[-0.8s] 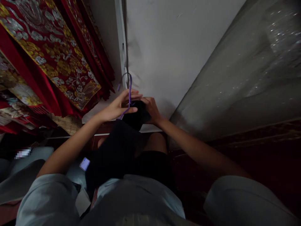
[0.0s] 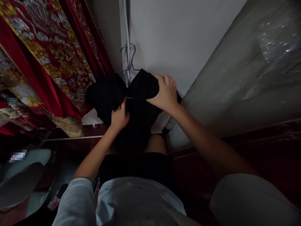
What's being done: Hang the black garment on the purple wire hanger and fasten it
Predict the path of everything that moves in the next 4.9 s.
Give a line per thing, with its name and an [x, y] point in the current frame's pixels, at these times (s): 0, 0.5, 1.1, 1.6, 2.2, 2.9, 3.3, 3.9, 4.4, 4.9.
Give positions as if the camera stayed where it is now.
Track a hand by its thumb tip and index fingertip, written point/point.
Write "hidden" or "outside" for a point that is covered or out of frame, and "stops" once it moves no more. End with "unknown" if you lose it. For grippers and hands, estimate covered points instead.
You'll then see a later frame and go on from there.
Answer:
black garment: [132, 108] [134, 104] [137, 101] [137, 102] [136, 102] [137, 110] [139, 111] [140, 102] [131, 133] [132, 122]
purple wire hanger: [131, 71] [138, 72] stops
left hand: [127, 113]/[125, 100] [137, 127]/[137, 130] [141, 129]/[129, 122] [142, 132]/[134, 124] [138, 130]/[136, 128] [134, 97]/[135, 90] [138, 83]/[136, 85] [118, 116]/[118, 118] [132, 115]/[132, 111] [118, 131]/[118, 129]
right hand: [144, 97]/[152, 75] [140, 121]/[139, 119] [140, 129]/[142, 127] [142, 130]/[142, 134] [142, 125]/[140, 128] [138, 81]/[143, 88] [138, 94]/[140, 97] [138, 111]/[140, 113] [127, 118]/[125, 119] [134, 91]/[136, 95]

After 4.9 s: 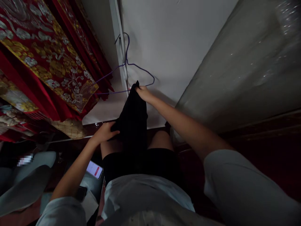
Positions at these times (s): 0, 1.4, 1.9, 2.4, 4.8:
black garment: [133, 119] [150, 104] [148, 101] [142, 104] [135, 100]
purple wire hanger: [126, 74] [134, 63] [127, 63] [130, 65] [125, 66]
left hand: [118, 130]/[119, 128] [110, 86]/[113, 86] [115, 77]/[114, 79] [107, 82]/[108, 84] [138, 126]/[136, 130]
right hand: [133, 86]/[135, 90] [180, 73]/[189, 62] unknown

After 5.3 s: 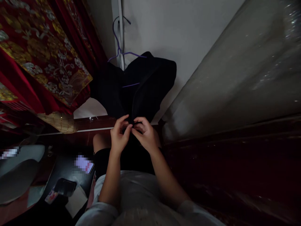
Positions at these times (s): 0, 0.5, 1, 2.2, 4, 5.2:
black garment: [133, 93] [132, 92] [133, 92] [130, 102] [118, 127] [127, 118]
left hand: [132, 126]/[128, 117] [132, 126]/[133, 122] [130, 126]/[132, 125] [126, 78]/[121, 81] [99, 107]/[100, 107] [105, 119]/[99, 122]
right hand: [131, 129]/[134, 122] [133, 128]/[133, 123] [133, 128]/[132, 125] [123, 79]/[126, 80] [123, 108]/[122, 107] [138, 87]/[132, 78]

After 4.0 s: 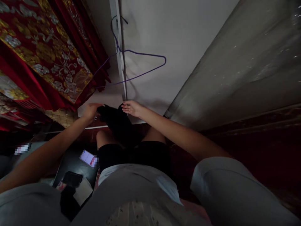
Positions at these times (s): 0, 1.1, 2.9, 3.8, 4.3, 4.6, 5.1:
black garment: [120, 122] [128, 113] [136, 95] [124, 91] [114, 130] [115, 120] [130, 92]
purple wire hanger: [123, 63] [123, 63] [117, 51] [85, 60] [102, 100] [115, 85] [123, 38]
left hand: [101, 103]/[102, 104] [107, 114]/[102, 117] [106, 59]/[106, 65] [94, 72]/[93, 76] [128, 80]/[125, 80] [112, 95]/[110, 91] [107, 99]/[106, 97]
right hand: [124, 104]/[123, 103] [138, 83]/[132, 74] unknown

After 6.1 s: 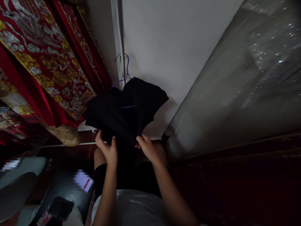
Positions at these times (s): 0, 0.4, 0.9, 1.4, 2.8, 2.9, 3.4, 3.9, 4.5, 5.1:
black garment: [128, 113] [132, 113] [130, 111] [131, 111] [127, 114] [128, 113] [129, 116] [126, 119] [125, 147] [124, 128]
left hand: [114, 137]/[102, 131] [137, 146]/[135, 141] [132, 144]/[134, 144] [133, 144]/[133, 143] [129, 135]/[130, 134] [125, 120]/[127, 115] [120, 89]/[122, 92] [99, 123]/[104, 129] [125, 122]/[126, 123] [104, 133]/[105, 135]
right hand: [136, 136]/[136, 140] [135, 139]/[133, 138] [132, 137]/[137, 143] [134, 139]/[135, 143] [132, 92]/[132, 97] [132, 94]/[131, 99] [129, 103]/[131, 106] [130, 121]/[131, 126] [124, 138]/[124, 135] [132, 101]/[135, 106]

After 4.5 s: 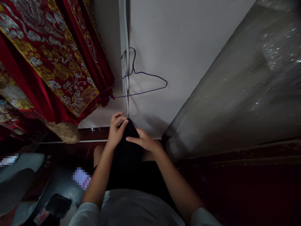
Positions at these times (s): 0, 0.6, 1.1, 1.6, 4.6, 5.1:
black garment: [127, 146] [126, 126] [142, 122] [139, 125] [150, 103] [114, 149]
purple wire hanger: [133, 80] [133, 80] [144, 77] [144, 76] [153, 50] [118, 102]
left hand: [127, 120]/[128, 121] [105, 131]/[105, 133] [105, 111]/[102, 114] [102, 106]/[100, 109] [117, 81]/[116, 72] [126, 102]/[127, 104]
right hand: [126, 137]/[126, 134] [134, 99]/[137, 104] [158, 97]/[167, 102] [155, 101]/[163, 106] [236, 68]/[202, 65] [125, 158]/[117, 150]

